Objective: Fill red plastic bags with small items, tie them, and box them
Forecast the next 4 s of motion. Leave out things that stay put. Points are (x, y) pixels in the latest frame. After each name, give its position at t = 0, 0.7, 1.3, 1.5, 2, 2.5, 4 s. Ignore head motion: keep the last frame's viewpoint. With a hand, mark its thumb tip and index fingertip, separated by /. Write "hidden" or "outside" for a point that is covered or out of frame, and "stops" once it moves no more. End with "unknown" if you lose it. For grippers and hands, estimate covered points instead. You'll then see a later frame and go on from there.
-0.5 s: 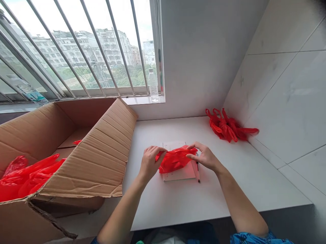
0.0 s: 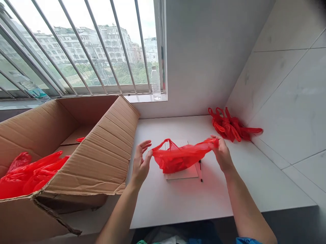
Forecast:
left hand: (150, 150)/(150, 143) (180, 168)/(181, 160) (172, 169)/(170, 154) (172, 169)/(168, 149) (174, 162)/(168, 144) stops
right hand: (209, 143)/(210, 137) (185, 155)/(183, 151) (181, 156)/(180, 151) (183, 158)/(183, 148) (186, 150)/(183, 148) (186, 154)/(184, 151) (183, 152)/(177, 148)

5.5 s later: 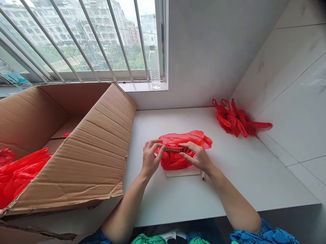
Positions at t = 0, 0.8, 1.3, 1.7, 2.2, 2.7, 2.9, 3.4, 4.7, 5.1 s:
small metal clip: hidden hidden hidden hidden hidden (185, 153) (180, 157) (175, 151) (175, 153) (178, 151)
left hand: (164, 147)/(165, 149) (164, 147)/(165, 148) (163, 147)/(164, 147) (166, 150)/(166, 142) (176, 162)/(177, 156) (176, 159)/(178, 152) (177, 160)/(178, 152) (171, 153)/(171, 152) (171, 153)/(172, 149) (174, 155)/(172, 156)
right hand: (181, 154)/(178, 146) (183, 150)/(179, 148) (183, 150)/(180, 150) (189, 146)/(187, 145) (190, 159)/(192, 160) (186, 154)/(190, 152) (178, 159)/(184, 158) (179, 156)/(177, 146) (176, 156)/(175, 154) (179, 152)/(180, 152)

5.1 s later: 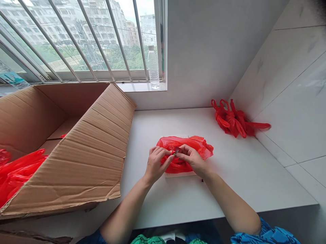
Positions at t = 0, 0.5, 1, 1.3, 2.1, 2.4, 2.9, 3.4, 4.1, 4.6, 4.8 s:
left hand: (172, 156)/(171, 157) (172, 156)/(170, 159) (171, 155)/(171, 161) (171, 156)/(171, 162) (171, 160)/(169, 156) (166, 155)/(169, 152) (162, 151)/(165, 146) (162, 151)/(156, 142) (160, 139)/(156, 122) (149, 114)/(144, 104) (157, 118)/(154, 114)
right hand: (178, 153)/(178, 153) (180, 150)/(178, 154) (180, 149)/(179, 155) (182, 148)/(183, 153) (178, 162)/(176, 152) (180, 164)/(177, 156) (188, 147)/(185, 147) (208, 147)/(209, 140) (213, 128)/(213, 131) (217, 106)/(214, 100) (186, 127)/(195, 100)

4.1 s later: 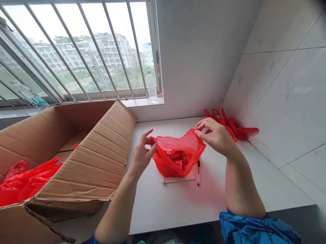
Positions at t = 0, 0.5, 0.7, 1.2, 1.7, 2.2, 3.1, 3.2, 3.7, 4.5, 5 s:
red plastic bag with small items: (177, 156) (174, 148) (169, 148) (173, 151) (173, 151) (170, 152) (164, 158) (165, 160) (167, 159) stops
left hand: (157, 144)/(153, 130) (146, 124)/(143, 117) (152, 126)/(150, 124) (176, 141)/(172, 126) (167, 136)/(171, 132) (162, 129)/(168, 129) (149, 140)/(145, 136) (153, 146)/(149, 141) (168, 155)/(167, 147) stops
right hand: (197, 132)/(199, 135) (198, 115)/(197, 110) (175, 132)/(181, 111) (174, 125)/(167, 125) (172, 138)/(168, 137) (174, 137)/(176, 139) (189, 160)/(185, 152) (185, 159)/(182, 146) (168, 163)/(167, 146) (168, 164)/(167, 149) (168, 164)/(167, 149)

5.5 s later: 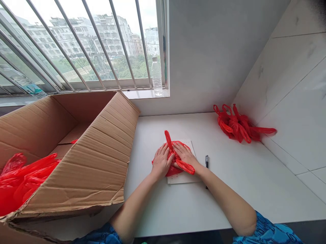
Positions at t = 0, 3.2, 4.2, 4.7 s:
red plastic bag with small items: (172, 159) (65, 139) stops
red plastic bag: (224, 121) (224, 121) (175, 152) (178, 152)
right hand: (173, 162)/(171, 146) (199, 135)/(199, 132) (191, 146)/(193, 153) (185, 155)/(183, 154)

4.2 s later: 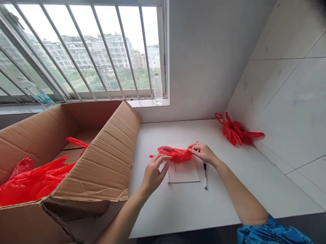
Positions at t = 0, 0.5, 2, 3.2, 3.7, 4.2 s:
red plastic bag: (176, 154) (180, 153) (183, 152) (181, 152) stops
left hand: (168, 162)/(172, 159) (176, 154)/(177, 157) (179, 158)/(180, 154) (172, 157)/(168, 152) (171, 159)/(171, 159) (175, 159)/(178, 157)
right hand: (190, 148)/(193, 154) (185, 157)/(183, 156) (185, 158)/(184, 159) (194, 155)/(190, 153) (193, 155)/(190, 155) (186, 156)/(185, 157)

